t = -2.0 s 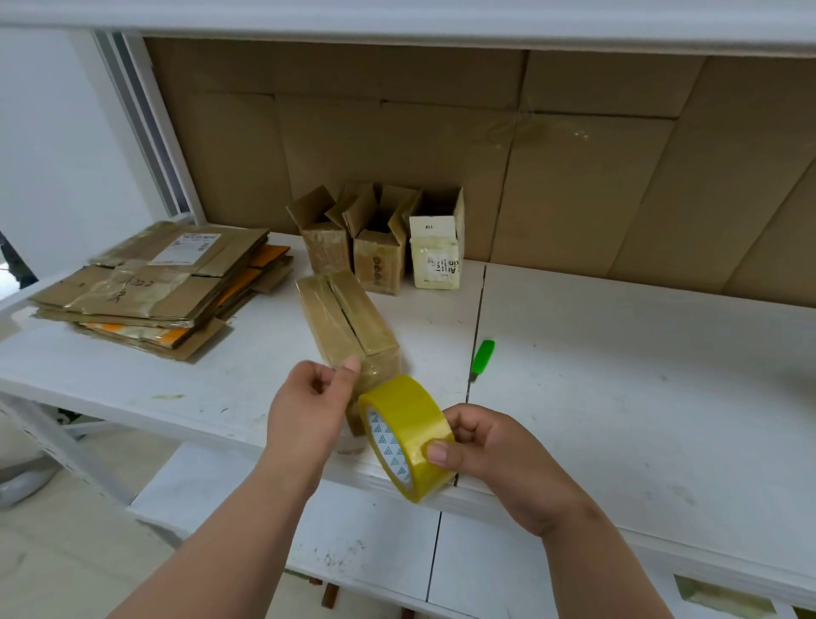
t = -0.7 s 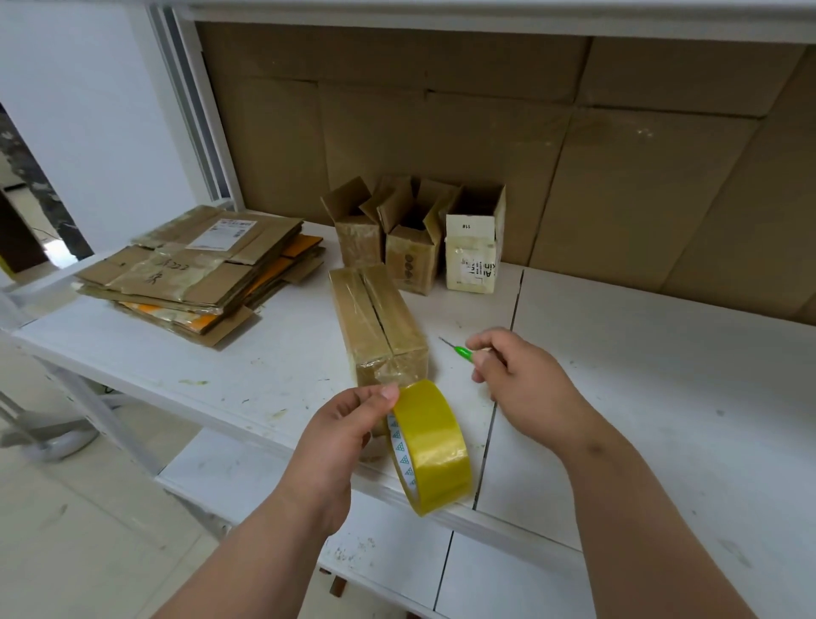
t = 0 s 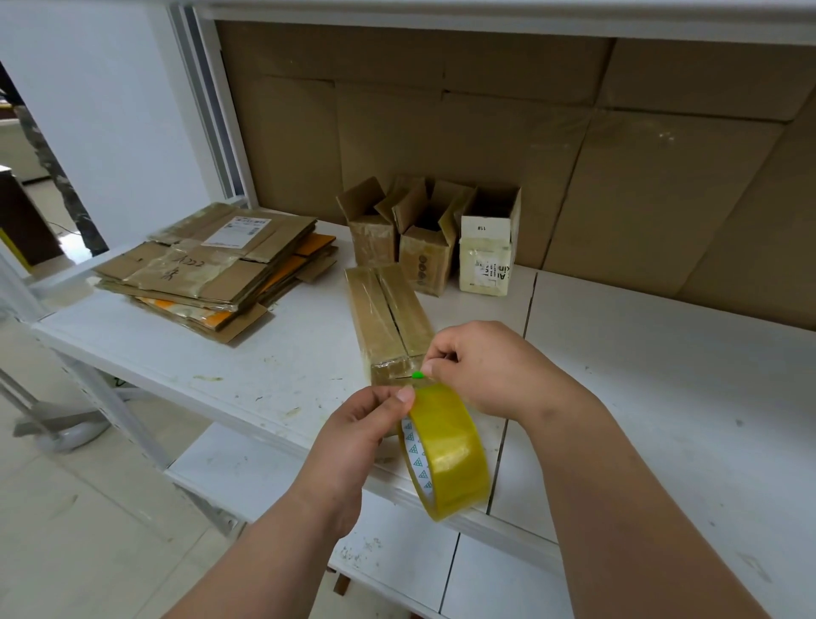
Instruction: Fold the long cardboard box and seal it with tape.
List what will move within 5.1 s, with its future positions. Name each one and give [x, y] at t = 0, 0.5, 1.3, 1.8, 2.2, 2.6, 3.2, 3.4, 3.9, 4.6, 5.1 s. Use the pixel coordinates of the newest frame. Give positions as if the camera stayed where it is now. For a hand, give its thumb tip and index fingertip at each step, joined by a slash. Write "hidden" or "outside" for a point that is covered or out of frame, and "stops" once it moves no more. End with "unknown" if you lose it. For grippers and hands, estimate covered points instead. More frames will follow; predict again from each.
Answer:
long brown cardboard box: [390, 325] [390, 325] [390, 325] [390, 325] [390, 325] [398, 331] [401, 327] [408, 328] [394, 315] stops
yellow tape roll: [442, 451] [444, 450] [445, 451] [449, 461] [445, 459] [444, 459] [455, 450] [458, 444] [422, 442] [409, 438] [409, 404]
green utility knife: [420, 375] [413, 378] [494, 387] [535, 392] stops
left hand: [411, 390]/[420, 394] [414, 387]/[424, 393] [411, 390]/[416, 398] [427, 397]/[430, 399] [365, 353]/[363, 340] [403, 366]/[400, 330] [390, 363]/[399, 342] [385, 359]/[412, 331] [423, 373]/[422, 364] [373, 360]/[373, 371] [365, 348]/[361, 368]
right hand: [423, 360]/[425, 372] [414, 366]/[417, 374] [481, 378]/[474, 371] [434, 393]/[438, 390] [445, 387]/[448, 390] [464, 392]/[464, 393] [458, 380]/[457, 380] [450, 373]/[453, 373] [422, 368]/[420, 375] [389, 419]/[413, 355] [420, 423]/[419, 414]

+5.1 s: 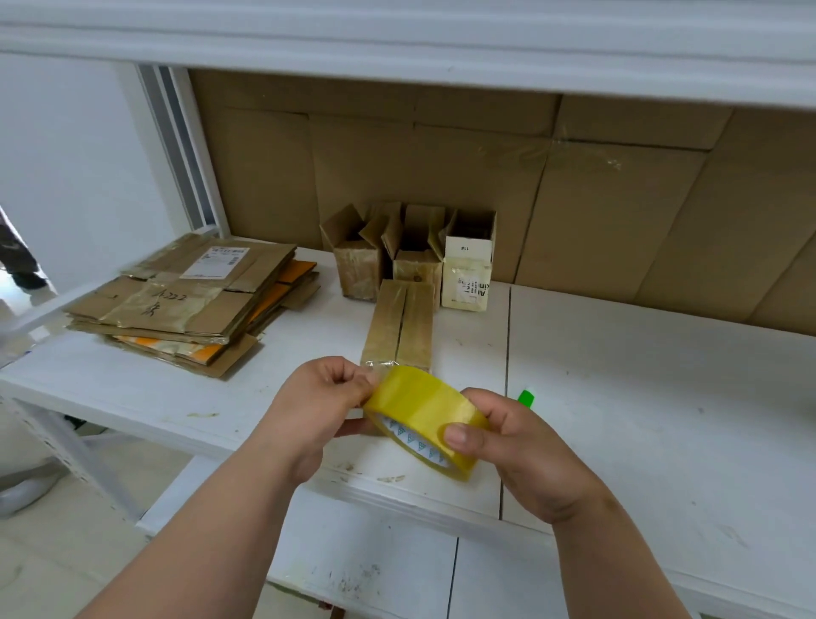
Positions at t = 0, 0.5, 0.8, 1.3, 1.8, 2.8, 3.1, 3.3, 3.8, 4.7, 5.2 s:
long brown cardboard box: [400, 334] [400, 334] [400, 334] [400, 334] [400, 334] [392, 341] [387, 339] [387, 340] [388, 341] [424, 349] [424, 353]
yellow tape roll: [425, 421] [468, 384] [498, 383] [486, 395] [469, 396] [448, 416] [442, 416] [441, 416] [447, 415] [401, 440] [400, 439]
left hand: [374, 371]/[372, 390] [328, 319]/[338, 334] [322, 326]/[332, 339] [327, 356]/[329, 363] [344, 375]/[334, 363] [369, 370]/[383, 342] [377, 366]/[381, 343] [377, 377]/[378, 353] [374, 376]/[379, 349] [383, 374]/[370, 337] [384, 376]/[385, 348]
right hand: [445, 437]/[437, 429] [490, 363]/[472, 364] [489, 342]/[486, 352] [470, 350]/[471, 365] [434, 354]/[433, 353] [418, 376]/[432, 361] [408, 374]/[428, 362] [392, 366]/[428, 361] [414, 370]/[427, 359] [406, 413]/[401, 382] [406, 454]/[397, 429]

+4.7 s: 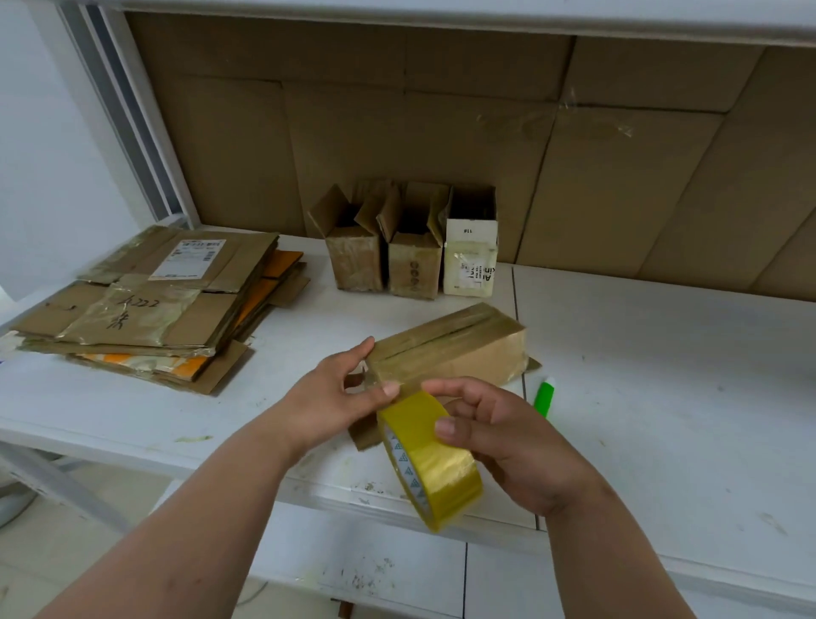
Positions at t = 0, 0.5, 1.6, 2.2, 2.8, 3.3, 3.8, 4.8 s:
long brown cardboard box: [446, 354] [443, 355] [465, 358] [465, 358] [465, 358] [465, 358] [465, 358] [467, 342]
yellow tape roll: [430, 459] [428, 459] [424, 481] stops
green utility knife: [543, 400] [543, 400] [543, 400] [540, 415] [467, 403] [422, 403] stops
left hand: [399, 382]/[376, 336] [397, 382]/[393, 348] [394, 389]/[378, 390] [396, 404]/[398, 424] [390, 418]/[411, 422] [387, 415]/[406, 419] [390, 416]/[409, 421] [405, 412]/[412, 414]
right hand: [436, 431]/[421, 390] [440, 478]/[423, 445] [437, 480]/[429, 466] [562, 435]/[527, 400] [466, 399]/[447, 392] [423, 391]/[421, 405] [425, 388]/[441, 409] [419, 392]/[428, 396]

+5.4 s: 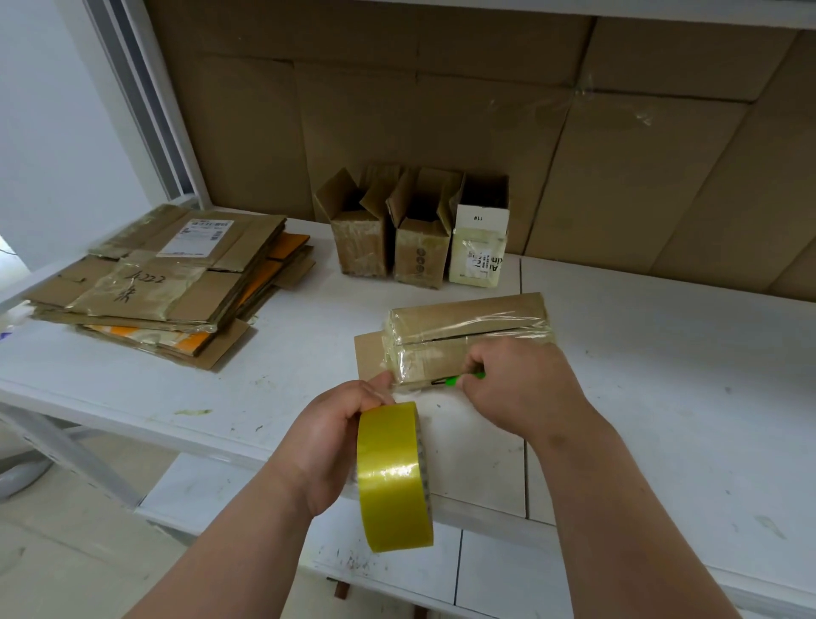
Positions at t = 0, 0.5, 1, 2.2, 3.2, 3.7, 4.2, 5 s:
long brown cardboard box: [467, 336] [457, 328] [456, 324] [461, 335] [433, 317] [433, 316] [437, 313] [392, 330]
yellow tape roll: [394, 476] [402, 474] [408, 468] [408, 470] [410, 454] [408, 444] [408, 445] [397, 420]
green utility knife: [459, 379] [456, 377] [446, 375] [467, 429] stops
left hand: [388, 402]/[396, 406] [391, 396]/[396, 394] [394, 397]/[392, 393] [393, 398]/[381, 405] [370, 392]/[369, 397] [374, 377]/[375, 386] [381, 374]/[384, 383] [372, 348]/[374, 360]
right hand: [465, 370]/[469, 378] [468, 365]/[462, 365] [452, 367]/[436, 374] [463, 373]/[464, 326] [407, 338]/[424, 294] [390, 344]/[422, 304] [428, 332]/[446, 285] [428, 370]/[466, 281]

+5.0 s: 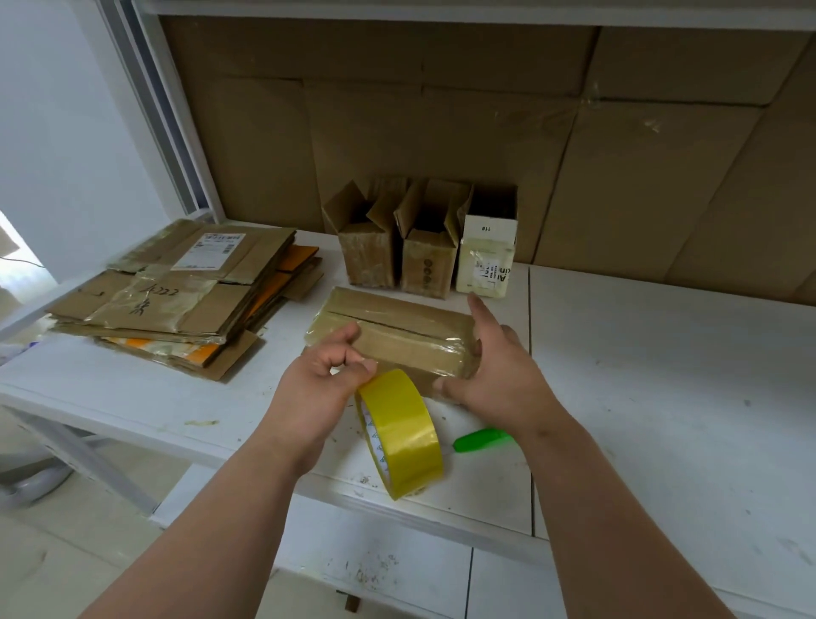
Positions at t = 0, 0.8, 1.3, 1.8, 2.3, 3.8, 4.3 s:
yellow tape roll: [399, 433] [380, 426] [382, 414] [444, 475] [523, 498] [616, 426] [613, 444]
left hand: [374, 360]/[376, 373] [344, 360]/[349, 371] [342, 347]/[350, 357] [427, 401]/[441, 411] [505, 402]/[449, 343] [428, 355]/[416, 321] [430, 367]/[415, 331]
right hand: [432, 382]/[470, 292] [409, 384]/[459, 305] [420, 366]/[425, 393] [431, 414]/[420, 377] [532, 421]/[522, 428] [567, 437]/[554, 376] [433, 366]/[465, 320]

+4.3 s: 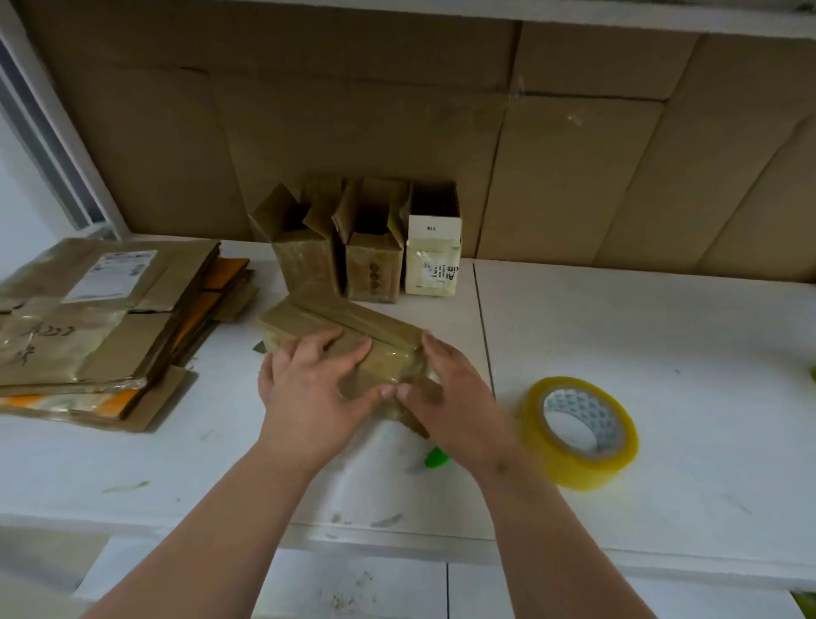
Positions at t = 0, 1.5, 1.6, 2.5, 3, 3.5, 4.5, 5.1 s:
long brown cardboard box: [347, 345] [338, 347] [338, 347] [344, 345] [336, 335] [341, 323] [557, 265] [541, 275]
left hand: [394, 386]/[371, 345] [294, 348]/[249, 309] [294, 346]/[251, 309] [298, 339]/[263, 308] [283, 318]/[238, 289] [268, 303]/[251, 274] [594, 275]/[509, 235] [522, 272]/[519, 247]
right hand: [396, 381]/[423, 327] [389, 379]/[392, 367] [386, 378]/[386, 382] [398, 372]/[396, 378] [395, 365]/[412, 314] [414, 345]/[432, 293] [640, 285]/[592, 300] [591, 293]/[570, 297]

